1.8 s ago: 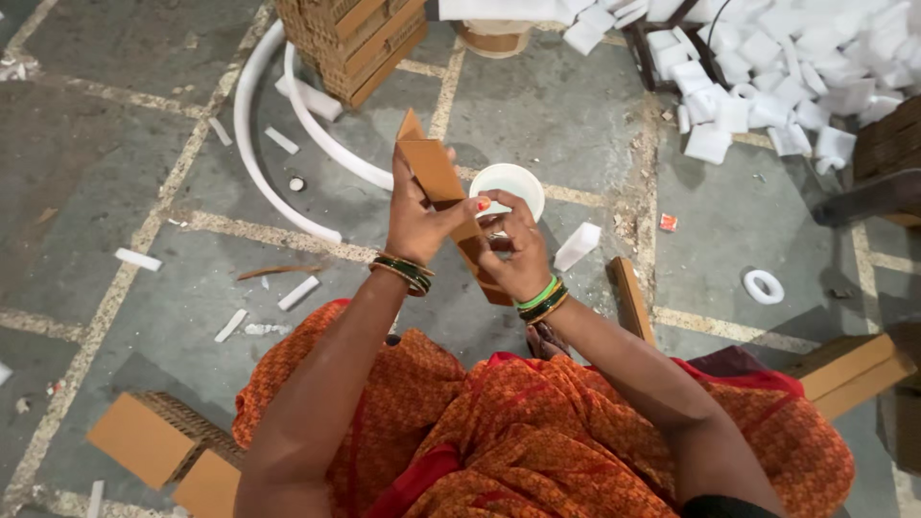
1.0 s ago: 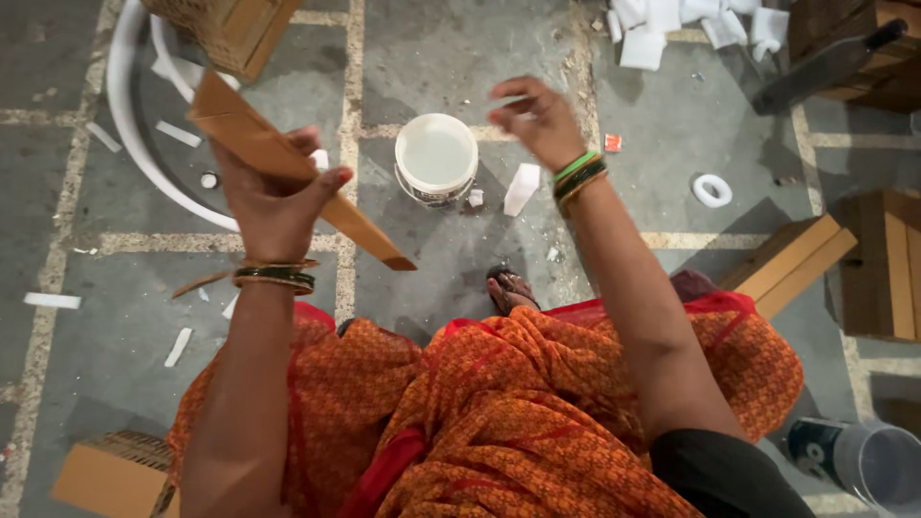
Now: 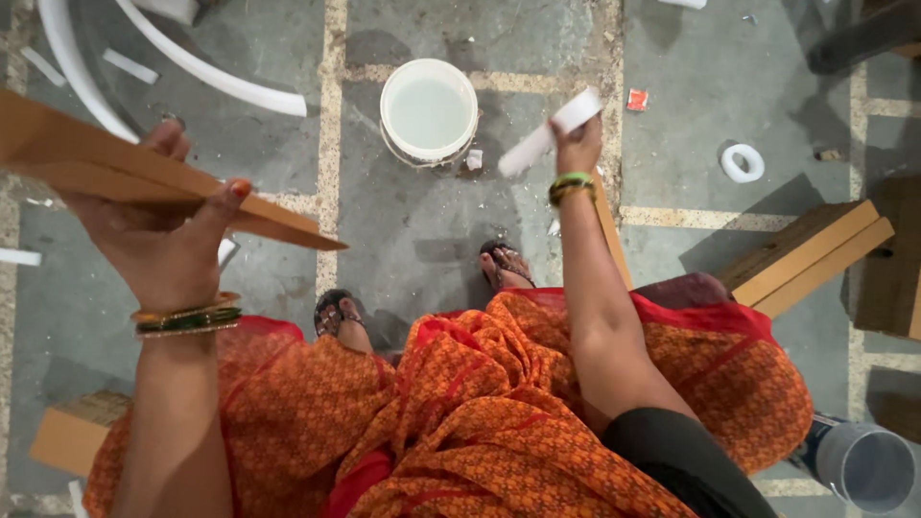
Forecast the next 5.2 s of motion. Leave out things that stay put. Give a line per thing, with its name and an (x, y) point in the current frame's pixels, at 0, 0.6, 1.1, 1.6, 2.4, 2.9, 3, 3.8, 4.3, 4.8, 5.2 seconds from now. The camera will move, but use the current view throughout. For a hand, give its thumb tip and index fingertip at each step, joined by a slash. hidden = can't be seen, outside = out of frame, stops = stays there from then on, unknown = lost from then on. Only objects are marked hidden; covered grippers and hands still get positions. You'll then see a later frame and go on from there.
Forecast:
folded brown cardboard corner piece: (144, 180) (188, 148) (163, 130) (175, 126) (175, 98) (186, 92) (192, 91) (168, 117) (142, 119) (117, 122) (139, 134)
long white foam block: (551, 132) (445, 50) (449, 3) (440, 18) (417, 49) outside outside (315, 94) (331, 105) (317, 120) (318, 116)
left hand: (232, 198)/(74, 150) (277, 170)/(174, 116) (265, 159)/(138, 91) (284, 151)/(96, 65) (286, 135)/(90, 8) (280, 130)/(102, 14) (280, 129)/(111, 15) (260, 139)/(74, 8) (247, 139)/(138, 33) (239, 148)/(18, 18) (236, 145)/outside
right hand: (545, 111)/(582, 90) (424, 59)/(455, 40) (422, 34)/(450, 15) (422, 39)/(453, 16) (409, 33)/(425, 34) outside outside (261, 135)/(278, 20) (279, 160)/(283, 76) (266, 181)/(269, 77) (272, 177)/(265, 90)

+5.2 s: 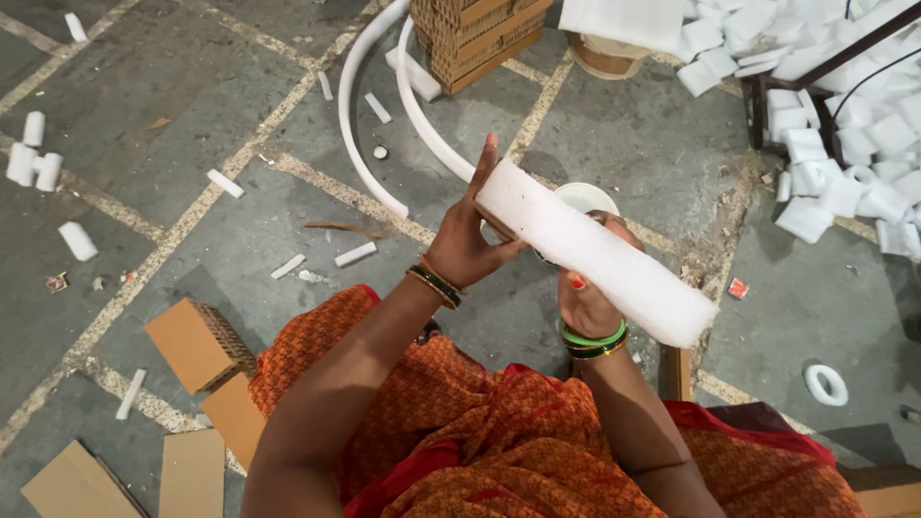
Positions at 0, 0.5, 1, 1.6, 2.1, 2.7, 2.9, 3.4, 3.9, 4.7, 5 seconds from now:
folded brown cardboard corner piece: (489, 216) (508, 225) (530, 241) (513, 228) (515, 232) (515, 234) (517, 234) (516, 233) (514, 235) (514, 240) (522, 237)
long white foam block: (596, 253) (669, 198) (735, 373) (696, 418) (717, 437) (691, 498) (699, 467) (718, 400) (750, 406) (752, 423) (742, 423)
left hand: (528, 244)/(485, 137) (536, 262)/(493, 158) (534, 277)/(508, 196) (543, 275)/(557, 221) (544, 277)/(511, 174) (541, 278)/(512, 185) (542, 278)/(515, 184) (541, 277)/(513, 181) (539, 277)/(513, 187) (542, 282)/(532, 219) (548, 280)/(540, 214)
right hand: (577, 284)/(595, 232) (622, 237)/(659, 161) (690, 445)/(763, 404) (691, 460)/(704, 415) (725, 513)/(715, 462) outside/(691, 466) outside/(709, 498) outside/(702, 465) outside/(757, 497) outside/(739, 491) outside/(751, 493)

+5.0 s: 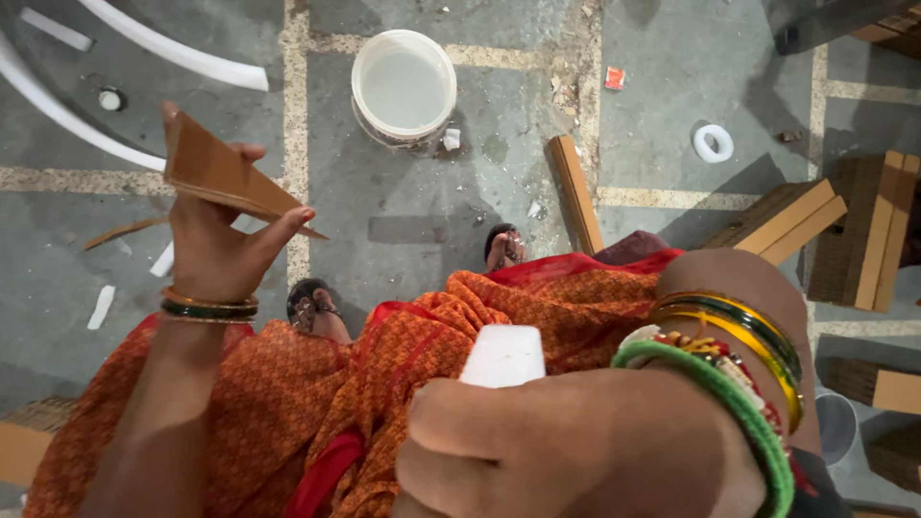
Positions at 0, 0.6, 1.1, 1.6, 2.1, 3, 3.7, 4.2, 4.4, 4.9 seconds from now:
folded brown cardboard corner piece: (227, 173) (195, 146) (173, 154) (146, 164) (82, 220) (134, 228) (78, 212) (111, 158) (113, 122) (34, 123)
long white foam block: (502, 363) (416, 190) (376, 235) (319, 268) (301, 288) (252, 252) (337, 194) (324, 139) (318, 117) (438, 76)
left hand: (308, 208)/(230, 127) (291, 189)/(230, 116) (284, 209)/(96, 43) (295, 219)/(136, 57) (263, 261)/(138, 142) (277, 257)/(160, 136) (241, 168)/outside (215, 139)/outside (195, 116)/outside (178, 138)/outside
right hand: outside/(505, 481) (359, 253)/(310, 167) (359, 262)/(343, 226) (320, 282)/(282, 274) (327, 274)/(252, 285) (272, 267)/(250, 242) (316, 172)/(311, 87) (317, 162)/(272, 88) (293, 137)/(271, 60) (418, 94)/(409, 18)

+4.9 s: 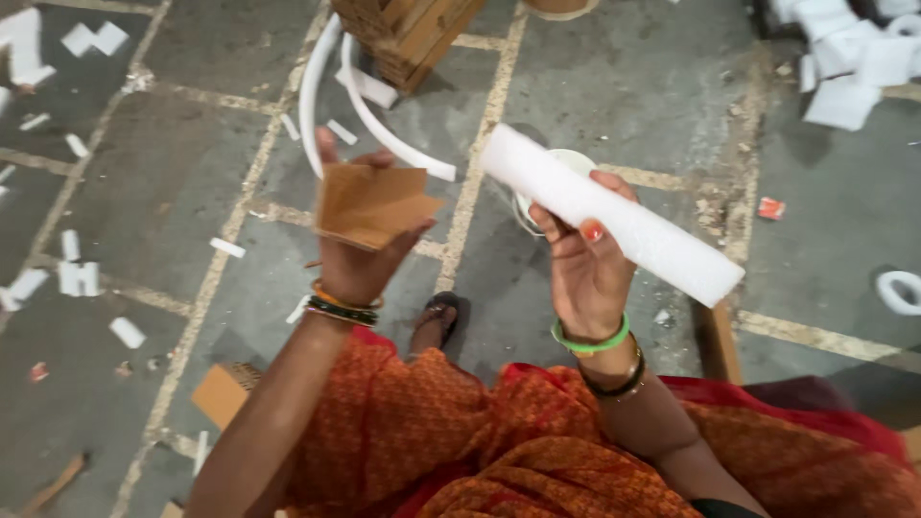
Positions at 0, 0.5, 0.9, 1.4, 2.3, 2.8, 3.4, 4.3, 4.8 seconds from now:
folded brown cardboard corner piece: (371, 206) (390, 151) (427, 54) (359, 127) (398, 171) (371, 183) (395, 182) (395, 163) (402, 161)
long white foam block: (610, 213) (757, 179) outside (585, 148) (581, 144) (569, 163) (557, 125) (513, 162) (501, 146)
left hand: (431, 224)/(320, 136) (471, 182)/(413, 122) (479, 70)/(396, 17) (418, 156)/(322, 63) (444, 189)/(363, 102) (418, 197)/(336, 123) (447, 200)/(404, 128) (449, 175)/(377, 111) (454, 171)/(374, 110)
right hand: (594, 223)/(596, 174) (738, 201)/(760, 154) (761, 58)/(770, 42) (566, 170)/(576, 158) (564, 160)/(573, 158) (556, 169)/(559, 171) (550, 131)/(549, 128) (491, 169)/(510, 127) (487, 155)/(495, 131)

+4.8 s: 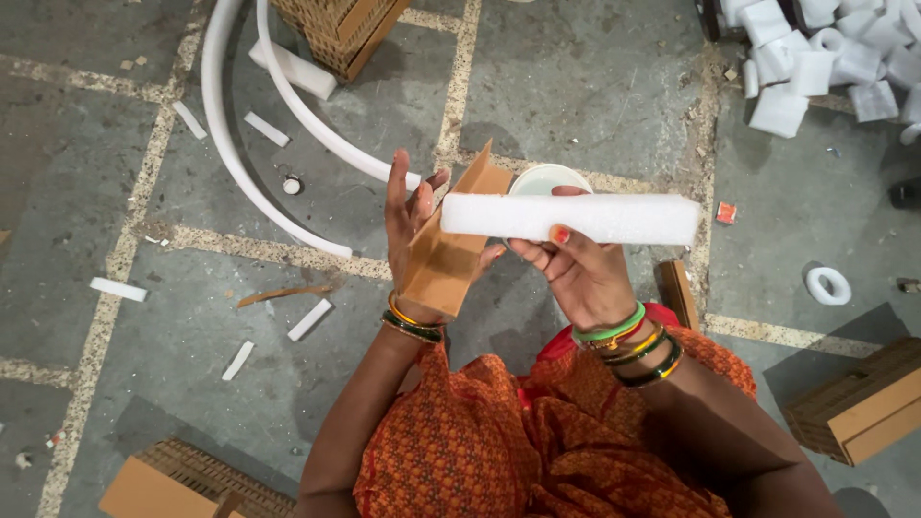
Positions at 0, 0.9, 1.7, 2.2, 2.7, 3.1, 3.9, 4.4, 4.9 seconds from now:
folded brown cardboard corner piece: (453, 245) (455, 255) (436, 261) (451, 264) (468, 267) (466, 272) (462, 265) (452, 254) (465, 264)
long white foam block: (571, 219) (569, 213) (525, 258) (570, 204) (584, 184) (559, 191) (555, 191) (597, 235) (575, 195)
left hand: (509, 247)/(424, 186) (505, 263)/(434, 214) (494, 259)/(413, 196) (499, 278)/(453, 224) (481, 274)/(487, 242) (490, 285)/(483, 249) (485, 279)/(484, 252) (481, 272)/(475, 242) (489, 295)/(490, 269)
right hand: (560, 233)/(556, 195) (553, 244)/(553, 199) (509, 262)/(521, 221) (544, 239)/(544, 193) (516, 266)/(517, 216) (486, 248)/(494, 225) (513, 259)/(504, 222) (525, 340)/(508, 284) (514, 261)/(515, 223)

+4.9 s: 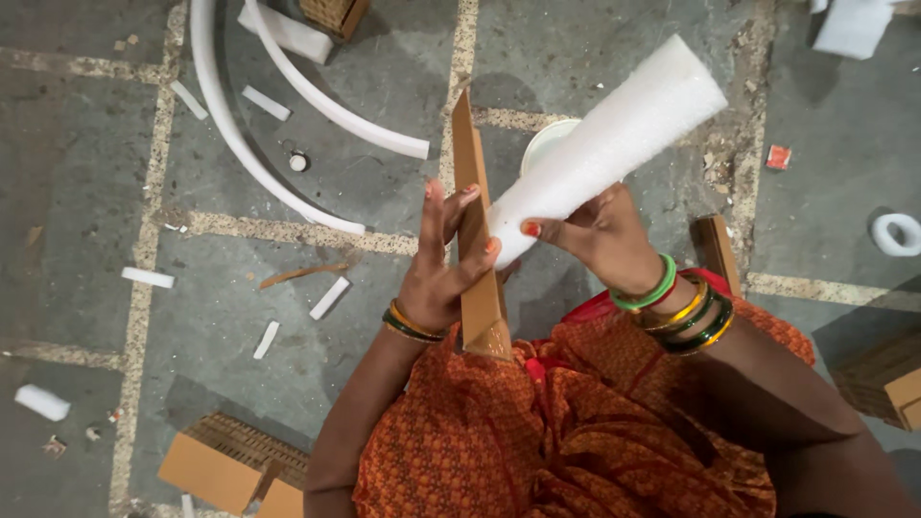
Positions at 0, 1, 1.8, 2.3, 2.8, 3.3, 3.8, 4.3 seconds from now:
folded brown cardboard corner piece: (479, 237) (460, 241) (492, 235) (443, 272) (324, 320) outside (430, 412) (481, 276)
long white foam block: (602, 151) (615, 193) (622, 172) (652, 124) (604, 127) (598, 134) (640, 106) (711, 86)
left hand: (509, 268)/(506, 244) (485, 264)/(488, 247) (509, 263)/(526, 245) (472, 274)/(430, 221) (355, 311)/(232, 285) (497, 511)/outside (520, 412)/(366, 322) (552, 306)/(470, 197)
right hand: (533, 231)/(533, 189) (544, 289)/(535, 228) (554, 262)/(547, 215) (582, 160)/(599, 132) (568, 164)/(595, 139) (556, 157)/(580, 143) (595, 105)/(597, 117) (680, 97)/(660, 96)

